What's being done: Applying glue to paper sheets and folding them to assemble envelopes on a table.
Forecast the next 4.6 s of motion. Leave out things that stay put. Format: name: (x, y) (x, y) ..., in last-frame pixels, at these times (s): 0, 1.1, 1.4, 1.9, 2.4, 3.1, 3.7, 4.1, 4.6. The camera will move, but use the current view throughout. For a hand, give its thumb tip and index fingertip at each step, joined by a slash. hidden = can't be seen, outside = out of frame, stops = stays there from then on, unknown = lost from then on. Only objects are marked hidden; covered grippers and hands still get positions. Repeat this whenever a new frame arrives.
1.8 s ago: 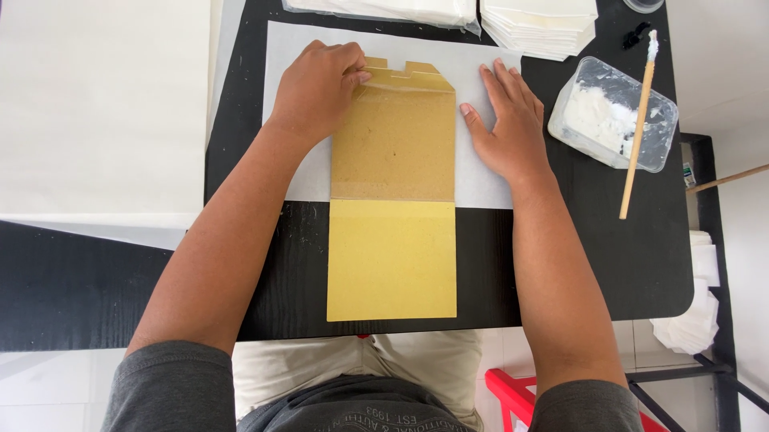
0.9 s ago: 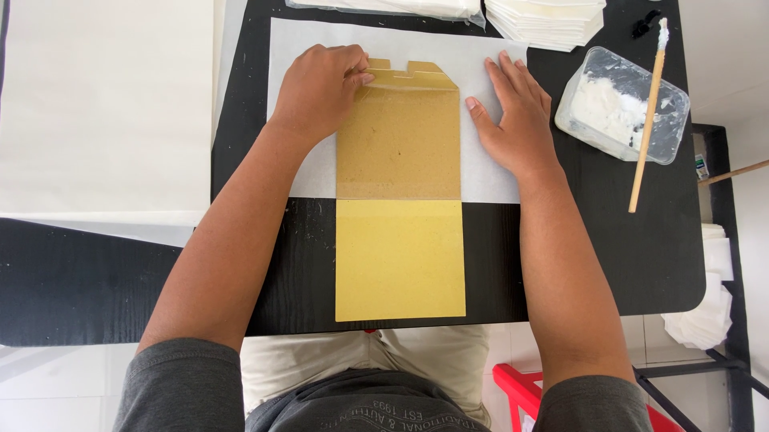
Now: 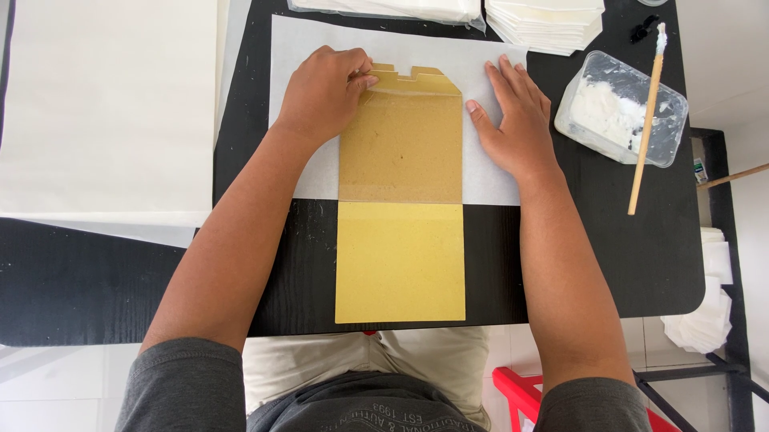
white paper sheet: (399, 115) (399, 115) (395, 119) (400, 115) (381, 113) (357, 115) (381, 119) (408, 128) (422, 129)
left hand: (366, 77)/(364, 81) (425, 163)/(422, 84) (426, 165)/(415, 93) (426, 164)/(415, 91) (426, 163)/(415, 91) (372, 97)/(393, 57) (416, 141)/(404, 93) (432, 153)/(431, 104) (461, 198)/(490, 165)
right hand: (473, 103)/(487, 65) (473, 103)/(487, 65) (474, 104)/(497, 59) (501, 90)/(538, 63) (500, 98)/(532, 34) (403, 121)/(405, 46) (426, 224)/(458, 175) (459, 230)/(478, 199) (468, 231)/(488, 205)

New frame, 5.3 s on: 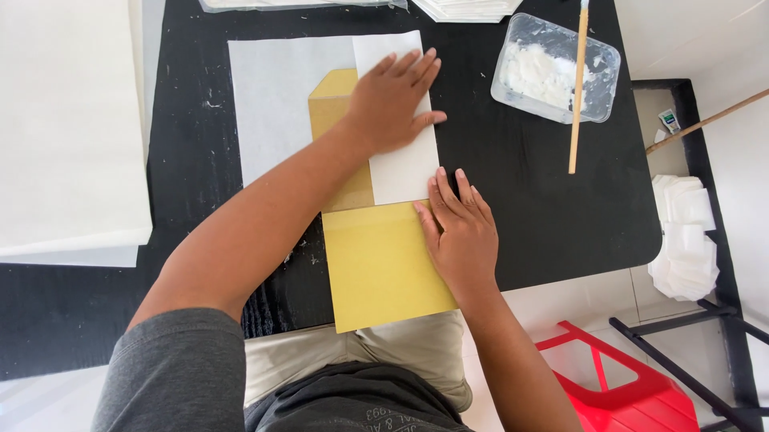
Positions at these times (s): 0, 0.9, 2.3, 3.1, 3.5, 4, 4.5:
left hand: (444, 114)/(436, 60) (438, 141)/(438, 86) (437, 94)/(433, 46) (390, 220)/(395, 170) (385, 218)/(382, 168) (338, 161)/(317, 126) (285, 125)/(256, 80)
right hand: (419, 207)/(429, 182) (425, 205)/(432, 183) (428, 204)/(433, 181) (417, 147)/(407, 124) (359, 100)/(360, 59) (358, 97)/(361, 51) (360, 99)/(362, 52)

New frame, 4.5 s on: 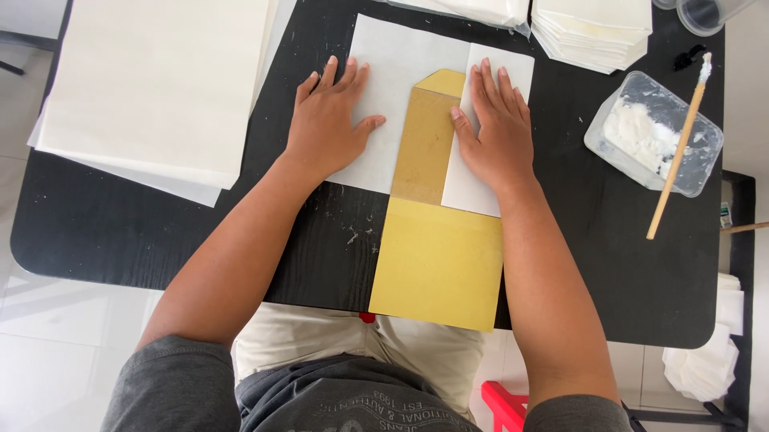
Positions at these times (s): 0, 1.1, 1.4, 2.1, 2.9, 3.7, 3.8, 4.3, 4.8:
white paper sheet: (427, 118) (446, 122) (440, 121) (436, 117) (461, 128) (463, 128) (461, 127) (468, 122) (463, 119)
left hand: (378, 115)/(365, 66) (395, 76)/(333, 49) (395, 81)/(330, 48) (372, 87)/(358, 71) (433, 79)/(415, 96) (462, 116)/(447, 132) (457, 117)/(450, 131) (461, 140)/(465, 115) (466, 149)/(474, 98)
right hand: (459, 110)/(473, 66) (458, 109)/(474, 66) (458, 109)/(473, 66) (459, 110)/(474, 67) (458, 108)/(476, 65) (468, 107)/(477, 64) (483, 105)/(486, 61) (472, 103)/(476, 70) (420, 102)/(424, 74)

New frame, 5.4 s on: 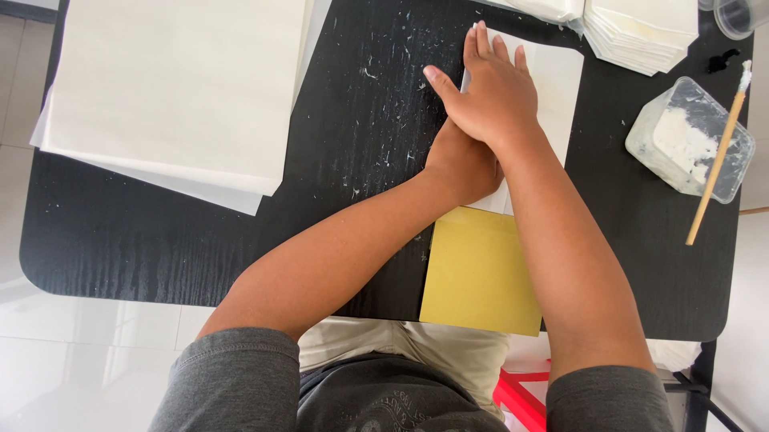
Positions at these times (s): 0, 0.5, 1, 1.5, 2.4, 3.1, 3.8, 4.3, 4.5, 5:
left hand: (516, 150)/(518, 106) (511, 152)/(518, 105) (517, 153)/(524, 108) (501, 141)/(515, 87) (530, 147)/(528, 93) (509, 109)/(493, 54) (526, 115)/(501, 58) (505, 206)/(495, 152) (509, 216)/(506, 167) (532, 205)/(512, 139)
right hand: (430, 70)/(472, 31) (427, 106)/(467, 81) (464, 44)/(474, 11) (540, 213)/(563, 164) (533, 227)/(555, 183) (516, 215)/(533, 173) (518, 214)/(535, 173) (516, 212)/(537, 171) (539, 201)/(537, 163) (557, 118)/(561, 83)

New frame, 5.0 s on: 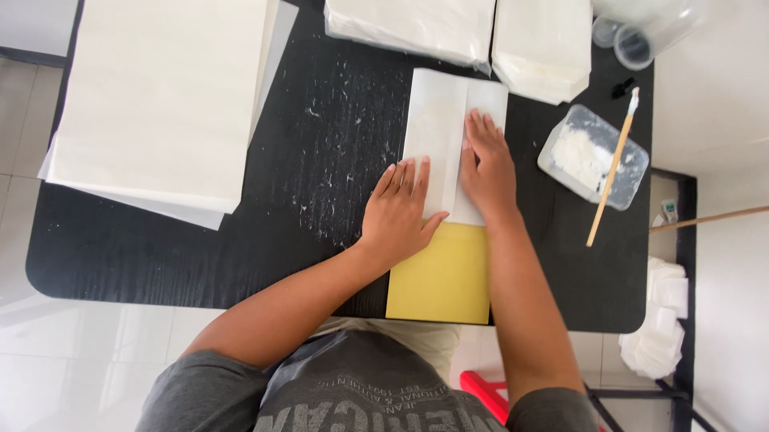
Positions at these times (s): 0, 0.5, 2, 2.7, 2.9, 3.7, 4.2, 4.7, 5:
white paper sheet: (452, 146) (453, 146) (429, 141) stops
wooden glue brush: (613, 167) (613, 167) (613, 167) outside (748, 169) (699, 164) (730, 171) (719, 163) (578, 107)
left hand: (446, 214)/(426, 161) (399, 185)/(432, 136) (456, 217)/(454, 178) (457, 215)/(456, 177) (457, 215)/(457, 177) (455, 215)/(455, 175) (454, 215)/(455, 177) (455, 221)/(455, 175) (459, 231)/(457, 174)
right hand: (466, 143)/(468, 114) (468, 145)/(467, 119) (667, 185)/(628, 164) (759, 169)/(733, 167) (711, 157)/(708, 159) (675, 158)/(666, 161) (686, 164)/(680, 149) (679, 143)/(687, 135) (523, 108)/(531, 93)

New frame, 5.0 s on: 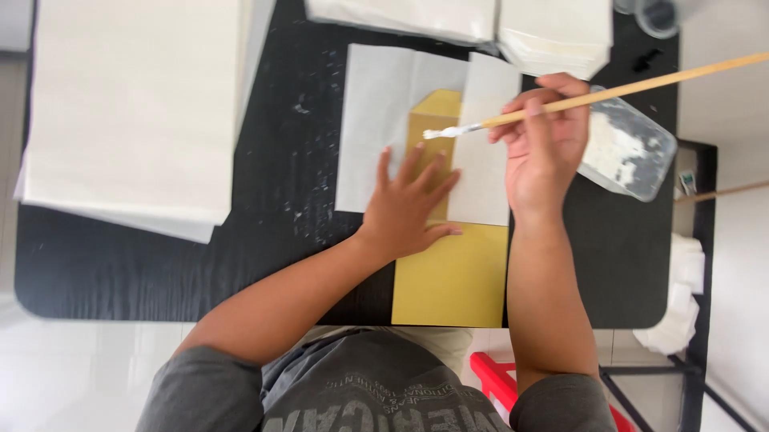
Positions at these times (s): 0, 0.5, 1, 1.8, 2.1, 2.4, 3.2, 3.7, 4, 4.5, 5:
wooden glue brush: (597, 96) (458, 123) (448, 133) (439, 137) (438, 134) (446, 111) (445, 102) (438, 102) (441, 100) (473, 61) (380, 44)
left hand: (463, 233)/(459, 171) (455, 232)/(427, 193) (455, 232)/(429, 191) (456, 234)/(432, 186) (454, 235)/(432, 184) (453, 236)/(432, 184) (444, 233)/(431, 185) (447, 235)/(434, 188) (446, 235)/(436, 184) (460, 238)/(450, 182) (461, 237)/(458, 171)
right hand: (532, 102)/(542, 84) (382, 157)/(384, 140) (377, 168)/(376, 152) (372, 175)/(370, 163) (374, 171)/(371, 158) (383, 150)/(385, 137) (385, 136)/(390, 126) (379, 139)/(384, 129) (381, 137)/(387, 126) (406, 94)/(413, 85) (352, 95)/(362, 85)

